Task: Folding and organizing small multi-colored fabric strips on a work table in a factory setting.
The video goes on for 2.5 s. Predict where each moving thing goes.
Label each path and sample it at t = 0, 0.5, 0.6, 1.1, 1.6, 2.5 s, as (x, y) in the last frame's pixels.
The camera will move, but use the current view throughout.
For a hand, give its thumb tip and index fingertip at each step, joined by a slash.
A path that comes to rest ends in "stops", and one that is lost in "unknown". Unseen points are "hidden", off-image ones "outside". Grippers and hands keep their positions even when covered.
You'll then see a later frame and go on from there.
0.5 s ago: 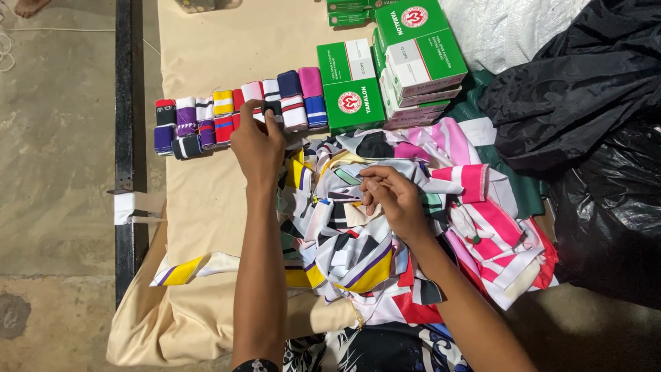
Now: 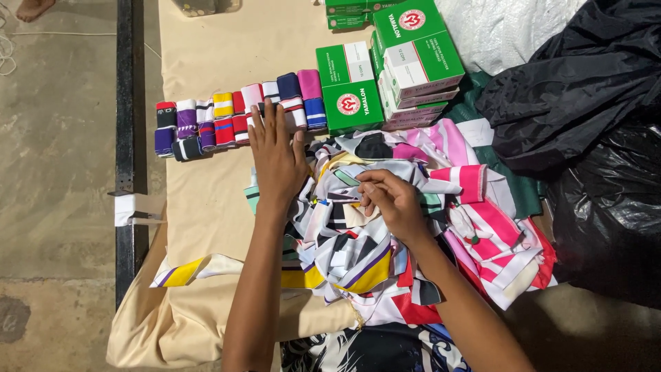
light blue fabric strip: hidden (364, 182) (362, 184) (367, 198) (360, 212) (381, 216)
left hand: (298, 133)/(282, 106) (347, 198)/(353, 181) (343, 195)/(353, 179) (353, 212)/(356, 204) (348, 218)/(347, 221) (353, 272)/(350, 276)
right hand: (365, 186)/(358, 180) (380, 181)/(373, 170) (369, 187)/(367, 170) (384, 193)/(374, 190) (381, 192)/(371, 186) (416, 176)/(393, 158)

